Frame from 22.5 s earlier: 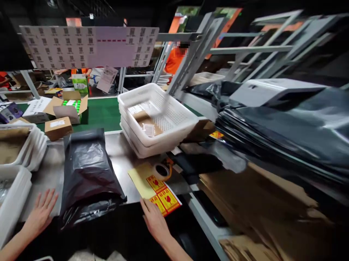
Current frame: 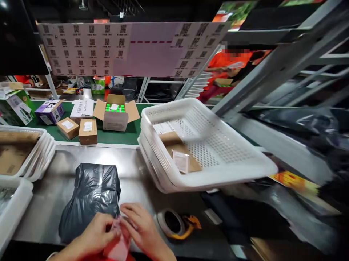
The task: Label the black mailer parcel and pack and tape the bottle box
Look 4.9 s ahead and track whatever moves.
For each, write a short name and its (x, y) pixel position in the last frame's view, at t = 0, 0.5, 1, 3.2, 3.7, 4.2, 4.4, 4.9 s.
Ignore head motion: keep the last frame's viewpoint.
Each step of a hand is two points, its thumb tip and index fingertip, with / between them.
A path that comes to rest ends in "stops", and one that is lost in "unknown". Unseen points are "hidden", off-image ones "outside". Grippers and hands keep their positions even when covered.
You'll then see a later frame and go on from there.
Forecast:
white shipping label: (118, 241) (94, 246) (85, 221) hidden hidden hidden (83, 212) (83, 212)
left hand: (122, 232)/(118, 239) (90, 226)/(87, 234) (33, 232)/(33, 242) unknown
right hand: (124, 218)/(120, 209) (103, 258)/outside (82, 203)/(83, 199) unknown

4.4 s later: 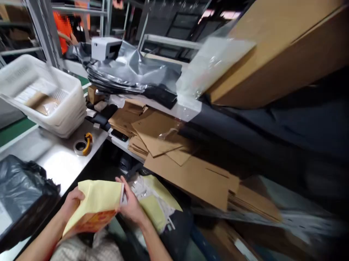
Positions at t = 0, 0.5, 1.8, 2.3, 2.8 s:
yellow sheet of fragile stickers: (95, 207) (84, 202) hidden (96, 126) (96, 126)
red and yellow fragile sticker: hidden hidden hidden (75, 138) outside
left hand: (86, 197)/(92, 187) (58, 202)/(73, 192) unknown
right hand: (112, 207)/(118, 180) (92, 186)/(90, 174) unknown

